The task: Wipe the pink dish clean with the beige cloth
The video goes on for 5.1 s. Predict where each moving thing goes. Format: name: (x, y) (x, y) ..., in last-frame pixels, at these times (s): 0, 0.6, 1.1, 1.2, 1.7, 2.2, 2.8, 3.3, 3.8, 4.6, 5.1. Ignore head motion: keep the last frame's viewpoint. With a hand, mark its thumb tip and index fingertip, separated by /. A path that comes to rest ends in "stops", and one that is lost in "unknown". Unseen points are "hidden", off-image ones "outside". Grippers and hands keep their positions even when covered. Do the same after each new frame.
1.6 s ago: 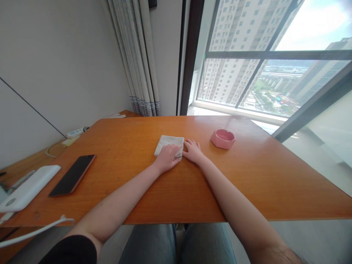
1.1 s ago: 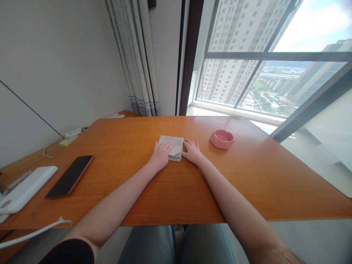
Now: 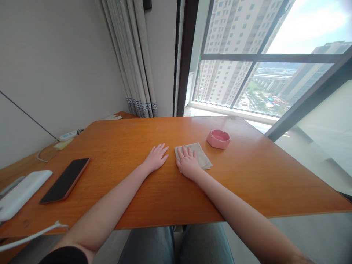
beige cloth: (194, 156) (236, 165) (237, 166) (237, 166) (237, 166) (237, 166) (237, 166) (237, 166) (232, 165) (99, 170) (99, 171)
pink faceted dish: (219, 139) (219, 139) (219, 139) (219, 139) (219, 139) (195, 135) (120, 138) (117, 141) stops
left hand: (168, 155)/(168, 147) (169, 155)/(169, 148) (173, 150)/(175, 150) (174, 151)/(176, 151) (176, 151)/(176, 153) (179, 150)/(182, 138) (128, 144)/(125, 142) (126, 147)/(122, 146) (132, 138)/(130, 132) (121, 167)/(118, 173) (175, 150)/(180, 149)
right hand: (177, 159)/(178, 149) (222, 152)/(217, 149) (171, 150)/(166, 142) (172, 151)/(167, 145) (208, 136)/(215, 127) (193, 141)/(193, 142) (176, 146)/(175, 135) (179, 144)/(177, 140) (233, 163)/(230, 161) (182, 161)/(179, 158) (177, 148)/(174, 138)

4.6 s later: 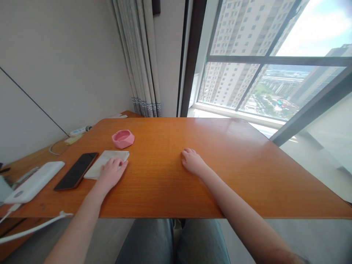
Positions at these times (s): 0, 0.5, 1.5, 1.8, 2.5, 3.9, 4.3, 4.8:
beige cloth: (107, 164) (107, 164) (107, 164) (107, 164) (107, 164) (116, 165) (164, 136) (183, 143)
pink faceted dish: (123, 139) (123, 139) (123, 139) (137, 140) (173, 145) (176, 148) stops
left hand: (126, 162)/(123, 168) (177, 149)/(182, 148) (149, 134)/(147, 125) unknown
right hand: (184, 160)/(182, 157) (179, 147)/(177, 138) (175, 147)/(174, 141) (177, 143)/(174, 148) (183, 139)/(182, 136) (180, 142)/(179, 140) (187, 132)/(178, 133) unknown

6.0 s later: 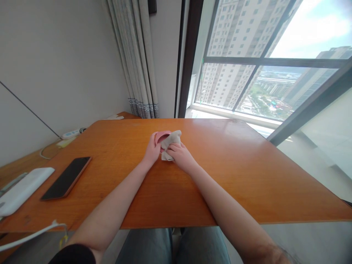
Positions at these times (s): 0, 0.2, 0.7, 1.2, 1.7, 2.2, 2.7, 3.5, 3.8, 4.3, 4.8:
beige cloth: (171, 144) (169, 146) (172, 144) (172, 144) (172, 144) (173, 144) (174, 145) (171, 149) (172, 148) (174, 148) (171, 151)
left hand: (159, 144)/(159, 133) (161, 144)/(160, 133) (161, 142)/(160, 137) (164, 143)/(162, 139) (163, 143)/(163, 135) (164, 142)/(163, 132) (165, 143)/(162, 135) (163, 146)/(164, 132) (163, 144)/(163, 134) (166, 145)/(158, 129) (162, 144)/(158, 130)

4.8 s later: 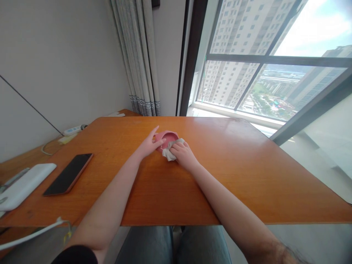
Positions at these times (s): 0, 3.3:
beige cloth: (173, 149) (179, 141)
pink faceted dish: (167, 141) (175, 152)
left hand: (164, 142)/(160, 128) (173, 141)/(173, 138)
right hand: (170, 153)/(170, 154) (183, 146)/(179, 143)

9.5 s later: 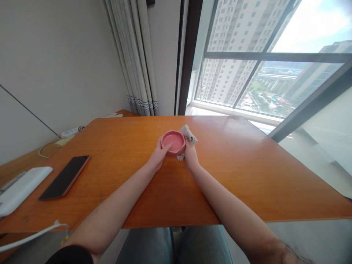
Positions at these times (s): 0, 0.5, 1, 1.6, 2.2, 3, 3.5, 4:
beige cloth: (188, 138) (187, 142) (183, 142) (184, 143) (182, 143) (177, 147) (177, 160) (177, 154)
pink faceted dish: (173, 143) (171, 143) (168, 141) (171, 141) (167, 141) (163, 137) (173, 142) (224, 138)
left hand: (171, 141)/(166, 136) (169, 142)/(163, 137) (164, 137)/(163, 135) (167, 138)/(165, 137) (163, 138)/(162, 135) (153, 134)/(156, 131) (166, 138)/(167, 135) (177, 162)/(178, 154)
right hand: (186, 137)/(182, 135) (183, 139)/(178, 137) (180, 139)/(176, 137) (182, 139)/(179, 137) (179, 140)/(178, 136) (177, 140)/(174, 140) (181, 137)/(183, 129) (239, 135)/(236, 136)

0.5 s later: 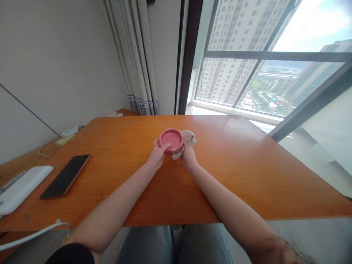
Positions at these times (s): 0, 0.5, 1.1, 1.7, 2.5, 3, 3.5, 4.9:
beige cloth: (187, 141) (184, 141) (185, 142) (183, 142) (178, 146) (178, 159) (178, 152) (163, 147)
pink faceted dish: (171, 142) (168, 140) (171, 140) (167, 140) (164, 136) (173, 141) (224, 137) (225, 140)
left hand: (169, 141)/(163, 136) (165, 136)/(164, 134) (167, 137)/(166, 136) (163, 136)/(163, 134) (154, 133)/(156, 130) (167, 137)/(168, 134) (177, 161)/(179, 153) (143, 138)/(143, 135)
right hand: (184, 138)/(179, 136) (181, 138)/(177, 136) (182, 138)/(179, 136) (180, 139)/(178, 135) (178, 139)/(174, 139) (181, 136)/(184, 128) (240, 134)/(236, 135) (173, 159)/(172, 150)

